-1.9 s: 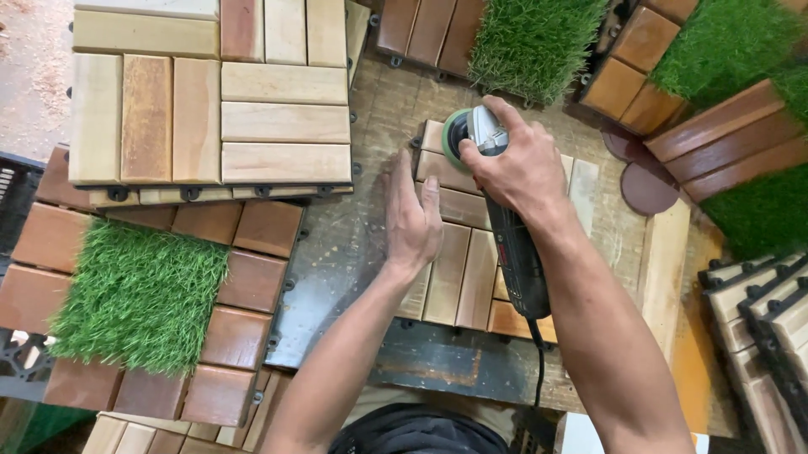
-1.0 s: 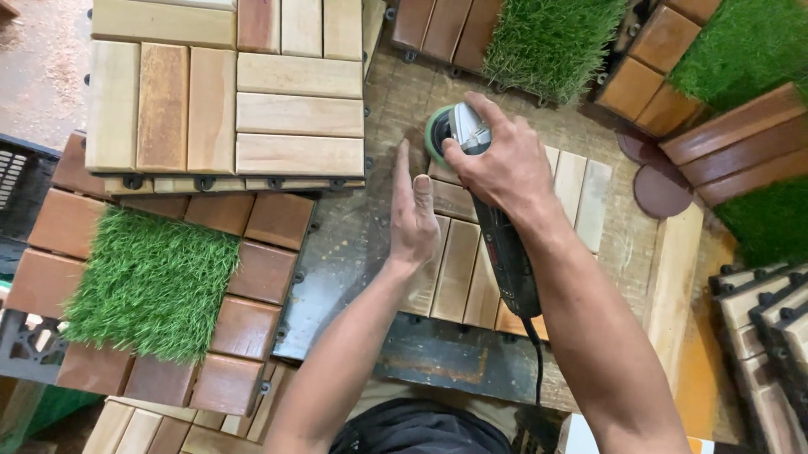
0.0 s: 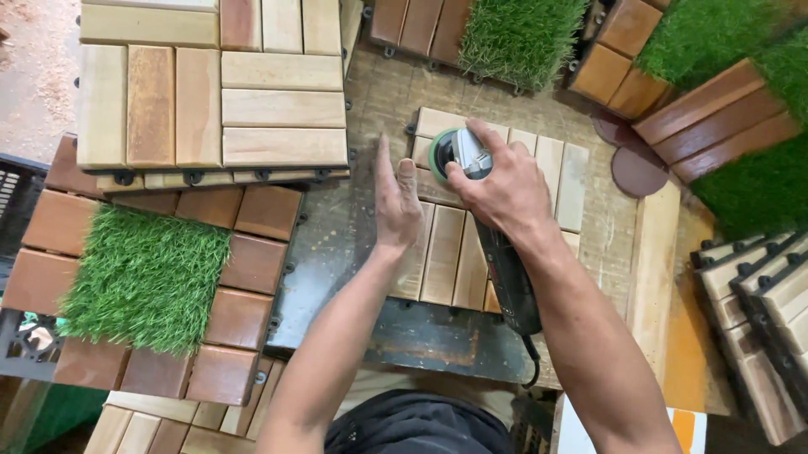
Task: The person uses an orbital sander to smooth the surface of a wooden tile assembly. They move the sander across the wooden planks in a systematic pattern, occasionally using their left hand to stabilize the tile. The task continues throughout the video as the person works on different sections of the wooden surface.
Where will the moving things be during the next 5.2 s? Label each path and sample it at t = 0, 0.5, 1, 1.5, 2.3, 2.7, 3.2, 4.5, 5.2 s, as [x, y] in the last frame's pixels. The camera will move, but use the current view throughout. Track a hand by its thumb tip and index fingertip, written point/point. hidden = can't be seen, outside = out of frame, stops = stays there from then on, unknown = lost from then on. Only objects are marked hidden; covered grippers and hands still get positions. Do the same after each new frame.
corded orbital sander with green pad: [489, 217] [518, 225] [537, 231] [551, 245] [516, 256] [494, 252] [472, 242] [467, 297] [469, 332]
left hand: [405, 162]/[385, 135] [419, 164]/[408, 141] [424, 163]/[413, 141] [422, 161]/[414, 142] [413, 163]/[412, 144] [389, 167]/[391, 146] [388, 221]/[376, 190] [349, 193]/[372, 178] [461, 170]/[456, 118]
right hand: [449, 169]/[470, 123] [484, 170]/[507, 127] [503, 176]/[533, 135] [523, 189]/[552, 146] [482, 203]/[505, 160] [455, 200]/[479, 155] [427, 197]/[445, 148] [423, 271]/[437, 213] [427, 322]/[431, 257]

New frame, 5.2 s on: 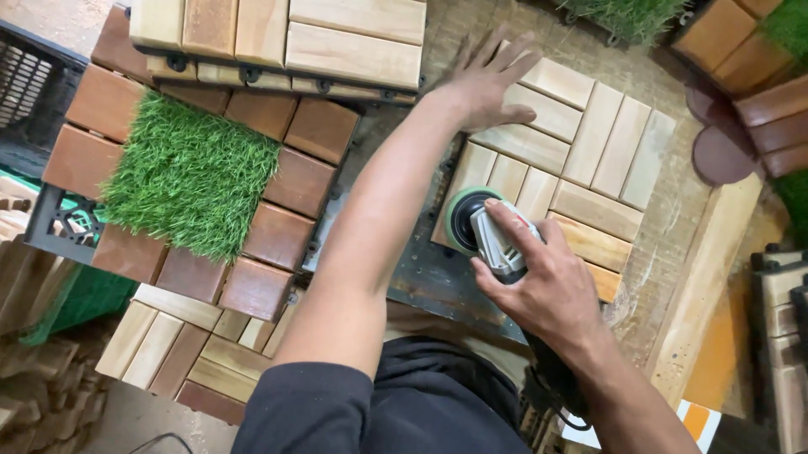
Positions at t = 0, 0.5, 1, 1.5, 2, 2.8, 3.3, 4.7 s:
corded orbital sander with green pad: [520, 285] [517, 265] [510, 263] [510, 258] [525, 242] [522, 278] [533, 229] [522, 244]
left hand: [533, 115]/[539, 54] [522, 88]/[541, 51] [522, 88]/[540, 49] [522, 90]/[540, 50] [523, 89]/[541, 51] [524, 86]/[539, 49] [525, 87]/[539, 49] [537, 83]/[540, 48]
right hand: [475, 268]/[493, 200] [472, 251]/[487, 183] [467, 257]/[479, 190] [466, 253]/[481, 185] [483, 233]/[502, 166] [481, 268]/[492, 206] [493, 216]/[513, 151] [478, 235]/[491, 166]

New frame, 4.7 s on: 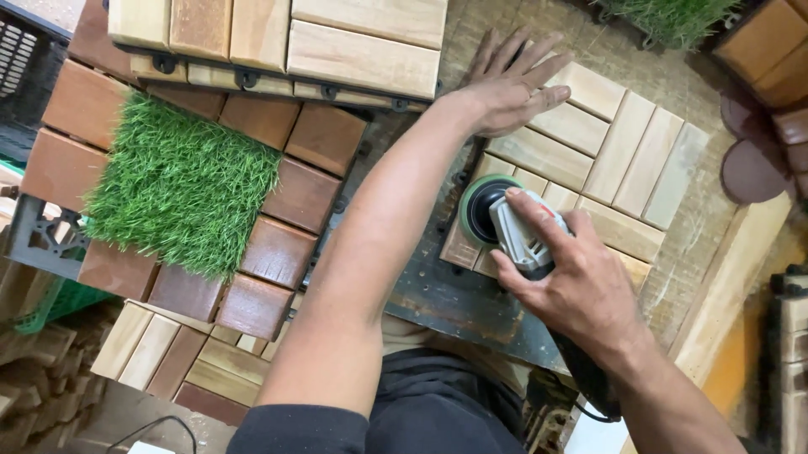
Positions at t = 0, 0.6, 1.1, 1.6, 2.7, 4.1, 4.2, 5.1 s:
corded orbital sander with green pad: [544, 277] [564, 238] [537, 302] [566, 329] [574, 325] [590, 244] [581, 258] [584, 329]
right hand: [496, 263]/[514, 190] [521, 218]/[547, 148] [490, 288]/[508, 218] [520, 311]/[540, 246] [530, 306]/[556, 242] [548, 212]/[583, 145] [535, 233]/[568, 164] [537, 310]/[563, 242]

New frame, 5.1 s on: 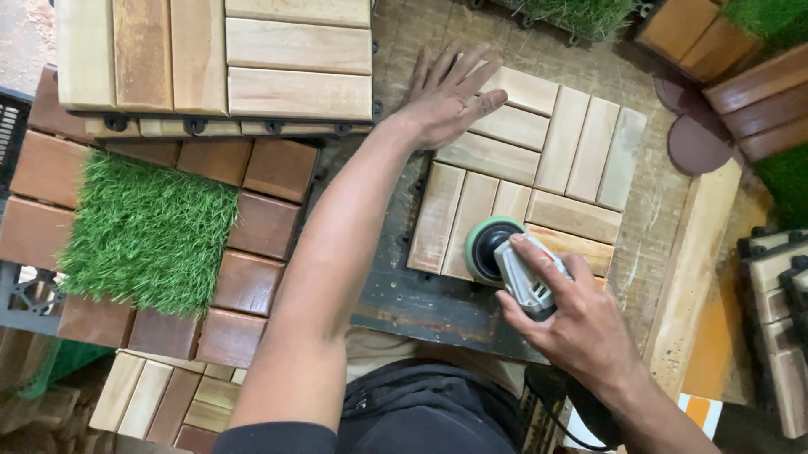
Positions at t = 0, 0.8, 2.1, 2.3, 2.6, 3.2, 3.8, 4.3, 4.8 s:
corded orbital sander with green pad: [547, 317] [569, 228] [631, 299] [629, 284] [608, 269] [658, 299] [609, 340] [570, 330] [628, 347]
left hand: [503, 99]/[499, 60] [503, 100]/[501, 60] [500, 110]/[499, 61] [505, 113]/[498, 61] [517, 140]/[501, 76] [520, 172]/[511, 106] stops
right hand: [502, 305]/[516, 236] [526, 195]/[555, 135] [598, 268]/[628, 214] [602, 242]/[635, 195] [572, 224]/[603, 176] [645, 244]/[671, 211] [580, 301]/[610, 258] [533, 302]/[568, 252] [599, 311]/[636, 270]

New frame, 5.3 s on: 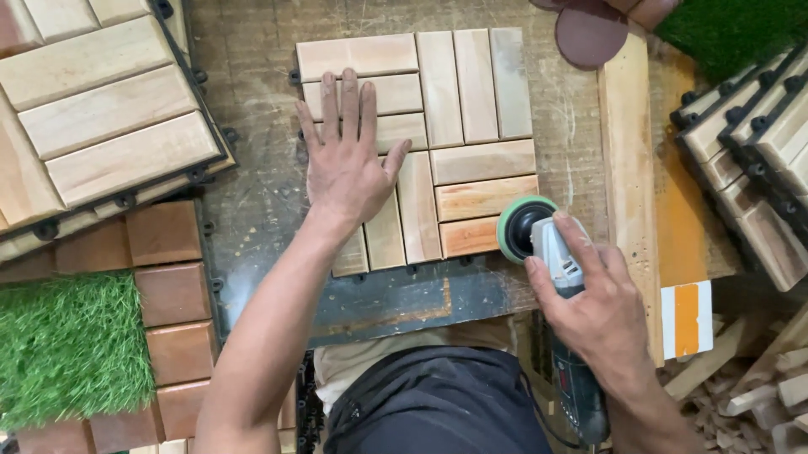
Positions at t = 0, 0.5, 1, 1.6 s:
corded orbital sander with green pad: [564, 296] [498, 312] [599, 262] [534, 236]
right hand: [533, 268]/[562, 212] [459, 295]/[473, 236] [566, 217]/[588, 170] [494, 200]/[516, 145]

